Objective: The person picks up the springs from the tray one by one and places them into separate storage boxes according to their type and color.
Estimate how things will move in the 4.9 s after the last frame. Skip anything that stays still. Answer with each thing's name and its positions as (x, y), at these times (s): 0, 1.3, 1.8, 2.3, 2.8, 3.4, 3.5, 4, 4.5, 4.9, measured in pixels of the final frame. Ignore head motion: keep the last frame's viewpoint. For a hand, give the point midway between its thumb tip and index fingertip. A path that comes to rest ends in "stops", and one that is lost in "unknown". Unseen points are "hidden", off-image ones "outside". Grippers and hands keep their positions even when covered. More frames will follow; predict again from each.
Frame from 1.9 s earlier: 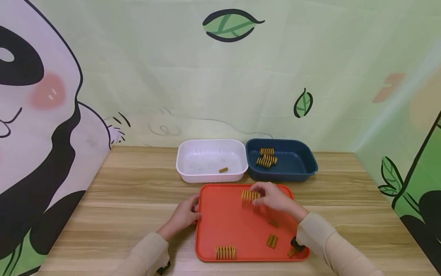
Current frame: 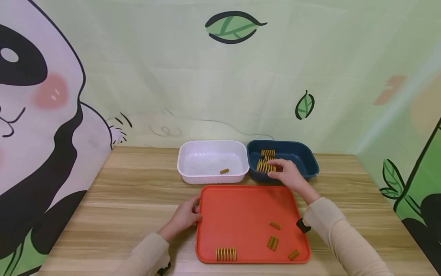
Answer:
large yellow spring: (267, 167) (273, 163) (276, 162) (280, 162) (281, 163) (280, 165) (280, 164) (280, 166) (279, 167) (278, 170)
right hand: (262, 166) (268, 161) (271, 160) (275, 160) (276, 161) stops

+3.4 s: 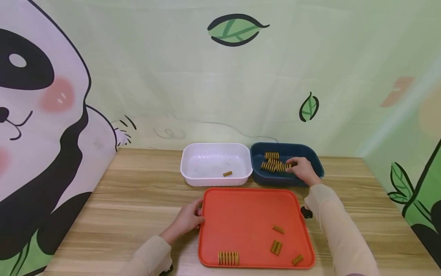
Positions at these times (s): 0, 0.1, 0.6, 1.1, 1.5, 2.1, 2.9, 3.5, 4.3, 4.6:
right hand: (278, 164) (278, 164) (278, 165) (278, 166) (278, 165) (278, 162) (278, 164) (274, 167) (271, 178) (269, 184)

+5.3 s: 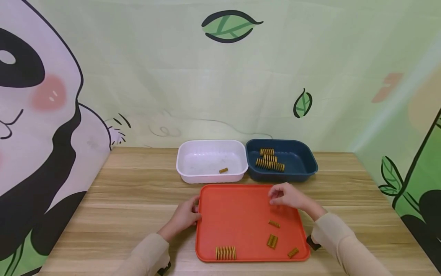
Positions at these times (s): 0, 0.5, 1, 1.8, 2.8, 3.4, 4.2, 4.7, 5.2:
small yellow spring: (274, 224) (274, 224) (274, 224) (273, 223) (271, 217) (270, 206) (267, 188) (261, 177) (256, 171)
right hand: (263, 196) (263, 204) (265, 212) (266, 217) (264, 211) (264, 201) (260, 185) (257, 175) (251, 169)

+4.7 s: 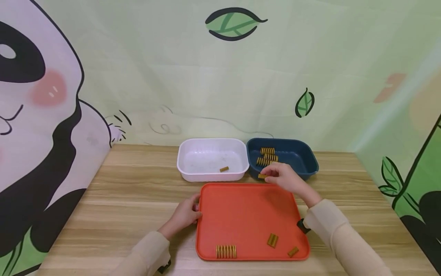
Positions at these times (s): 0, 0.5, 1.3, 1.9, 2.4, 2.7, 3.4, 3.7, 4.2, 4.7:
small yellow spring: (263, 176) (257, 170) (248, 164) (241, 162) (236, 163) (234, 163) (231, 164) (229, 165) (227, 164) (225, 166)
right hand: (258, 174) (252, 168) (244, 162) (238, 160) (234, 161) (231, 161) (228, 162) (227, 163) stops

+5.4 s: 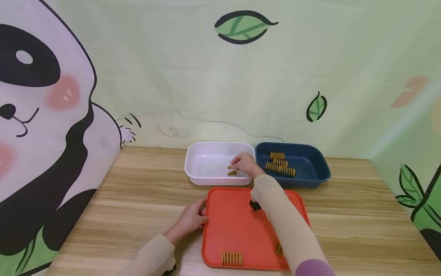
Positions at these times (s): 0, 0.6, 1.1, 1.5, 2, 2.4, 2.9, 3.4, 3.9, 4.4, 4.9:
small yellow spring: (231, 167) (230, 168) (232, 171) (234, 171) (234, 170) (234, 168) (238, 169) (242, 169) (246, 168) stops

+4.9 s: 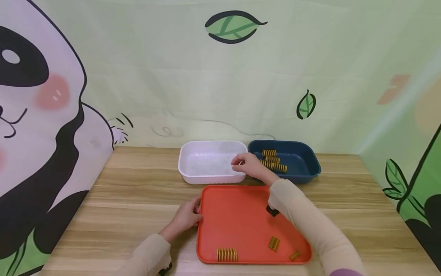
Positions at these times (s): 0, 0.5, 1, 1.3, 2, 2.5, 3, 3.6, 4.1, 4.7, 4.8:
right hand: (229, 164) (230, 171) (234, 177) (237, 181) (241, 189) (245, 198) (249, 207) (250, 211) (256, 219) (262, 225) (263, 226)

